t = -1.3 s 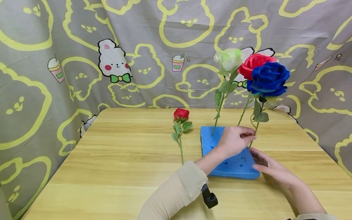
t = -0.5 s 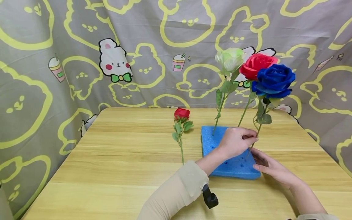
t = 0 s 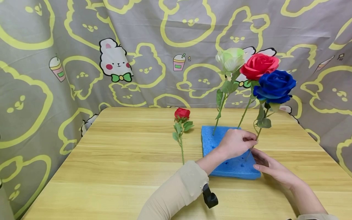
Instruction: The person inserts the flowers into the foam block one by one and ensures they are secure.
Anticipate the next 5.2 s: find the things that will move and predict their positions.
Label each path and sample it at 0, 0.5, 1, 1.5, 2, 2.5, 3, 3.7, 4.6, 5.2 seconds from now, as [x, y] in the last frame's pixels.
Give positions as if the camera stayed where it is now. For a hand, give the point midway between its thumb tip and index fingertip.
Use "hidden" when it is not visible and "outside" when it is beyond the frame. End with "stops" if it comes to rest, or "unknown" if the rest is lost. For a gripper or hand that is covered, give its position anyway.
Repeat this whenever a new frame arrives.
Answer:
left hand: [259, 142] [261, 144] [258, 147] [259, 147] [253, 145] [223, 133] [195, 129] [180, 141] stops

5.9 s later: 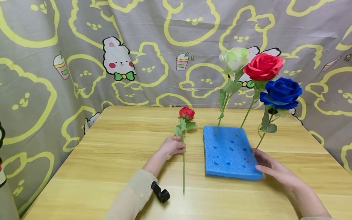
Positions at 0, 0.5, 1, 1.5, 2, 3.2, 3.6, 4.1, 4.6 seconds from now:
deep red artificial rose: [184, 141] [185, 142] [185, 141] [184, 135] [180, 119] [225, 92] [228, 98] [231, 101] [232, 104]
left hand: [184, 143] [186, 146] [186, 144] [186, 141] [183, 132] [221, 124] [225, 128] [226, 130] [227, 131]

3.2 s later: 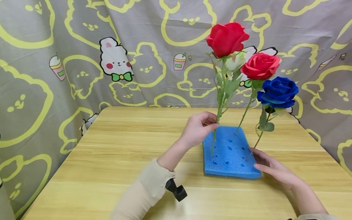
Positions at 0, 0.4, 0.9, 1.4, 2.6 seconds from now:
deep red artificial rose: [223, 92] [226, 98] [229, 101] [229, 103] [231, 110]
left hand: [219, 124] [224, 127] [225, 129] [225, 130] [224, 138]

